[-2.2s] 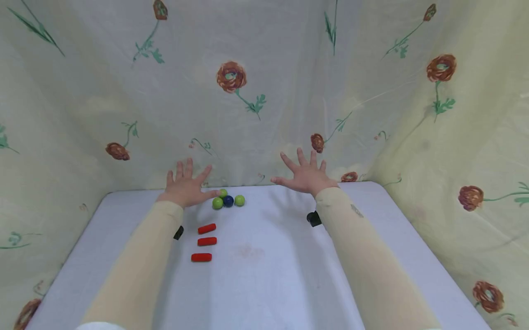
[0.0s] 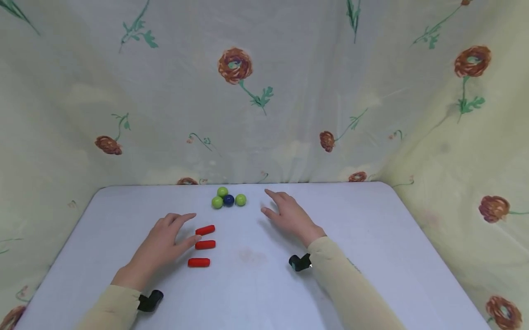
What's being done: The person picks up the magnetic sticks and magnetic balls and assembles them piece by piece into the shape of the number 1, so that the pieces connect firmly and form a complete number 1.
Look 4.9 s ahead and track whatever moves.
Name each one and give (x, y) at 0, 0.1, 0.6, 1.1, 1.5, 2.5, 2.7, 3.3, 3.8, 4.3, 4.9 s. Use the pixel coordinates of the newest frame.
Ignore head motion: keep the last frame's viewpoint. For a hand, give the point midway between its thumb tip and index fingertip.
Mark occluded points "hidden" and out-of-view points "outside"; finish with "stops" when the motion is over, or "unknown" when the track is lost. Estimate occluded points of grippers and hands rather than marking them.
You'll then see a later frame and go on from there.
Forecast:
green magnetic ball: (241, 200) (241, 200) (241, 200) (241, 200) (241, 200) (252, 202) (259, 205) (272, 219) (273, 225) stops
left hand: (207, 223) (207, 229) (209, 250) (210, 255) stops
right hand: (269, 197) (269, 198) (263, 200) (253, 197) (248, 194) (257, 199) (263, 202) (277, 214) (278, 220) stops

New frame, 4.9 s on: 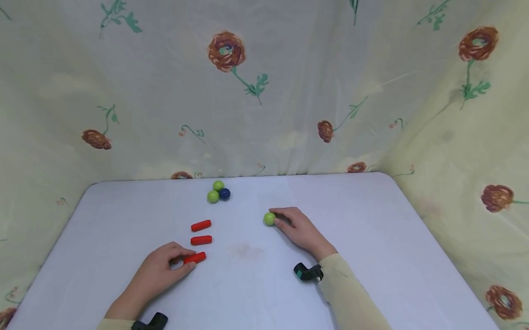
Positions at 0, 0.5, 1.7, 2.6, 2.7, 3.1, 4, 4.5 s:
red magnetic stick: (195, 258) (207, 255) (253, 233) (262, 228) (261, 228) (262, 229) (264, 230) (265, 232)
left hand: (207, 254) (217, 252) (260, 233) (267, 228) (268, 228) (269, 229) (271, 231) (261, 220)

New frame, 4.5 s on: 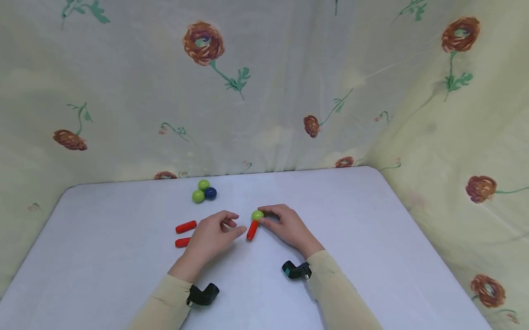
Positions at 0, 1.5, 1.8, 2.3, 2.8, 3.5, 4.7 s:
green magnetic ball: (198, 196) (198, 196) (197, 196) (198, 197) (210, 210) (231, 234) (241, 247)
left hand: (248, 220) (208, 193) (207, 194) (209, 195) (222, 206) (242, 227) (250, 241)

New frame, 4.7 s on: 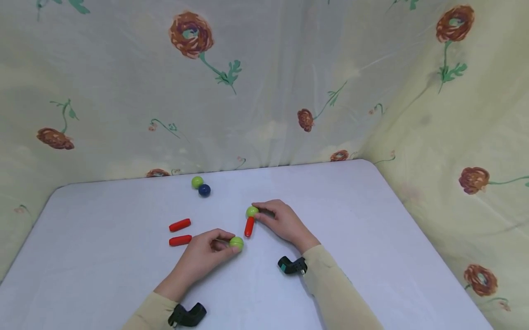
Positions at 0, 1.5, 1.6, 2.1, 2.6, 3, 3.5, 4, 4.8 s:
left hand: (245, 238) (251, 239) (252, 239) (252, 239) (252, 239) (251, 239) (248, 237) (221, 238) (194, 239)

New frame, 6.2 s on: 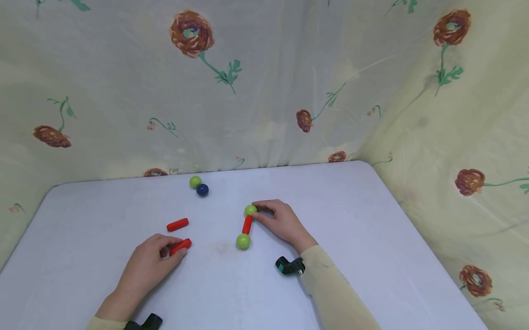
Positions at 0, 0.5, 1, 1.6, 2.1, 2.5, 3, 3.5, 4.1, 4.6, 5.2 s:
red magnetic stick: (181, 247) (192, 248) (201, 248) (216, 254) (224, 255) (231, 256) (237, 254) (237, 254) stops
left hand: (195, 244) (206, 244) (212, 245) (226, 252) (233, 252) (239, 253) (245, 250) (245, 250) (246, 250) (245, 255) (246, 257)
right hand: (259, 208) (259, 208) (259, 207) (259, 208) (259, 207) (259, 207) (259, 207) (265, 210) (255, 236) stops

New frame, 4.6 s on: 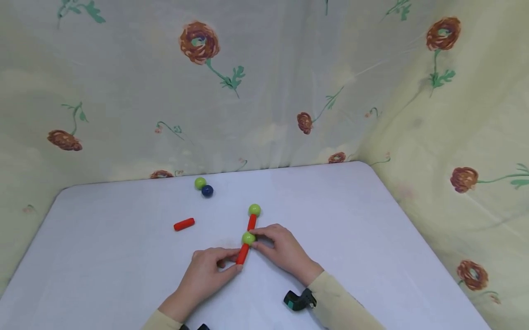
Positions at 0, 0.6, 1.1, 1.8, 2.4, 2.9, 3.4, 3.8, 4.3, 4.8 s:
dark blue magnetic ball: (207, 191) (207, 191) (207, 191) (207, 191) (207, 191) (207, 191) (207, 192) (213, 194) (220, 202) (217, 235)
left hand: (249, 253) (250, 255) (250, 253) (249, 252) (223, 216) (210, 190) (216, 192) (221, 193) (228, 202) (227, 231)

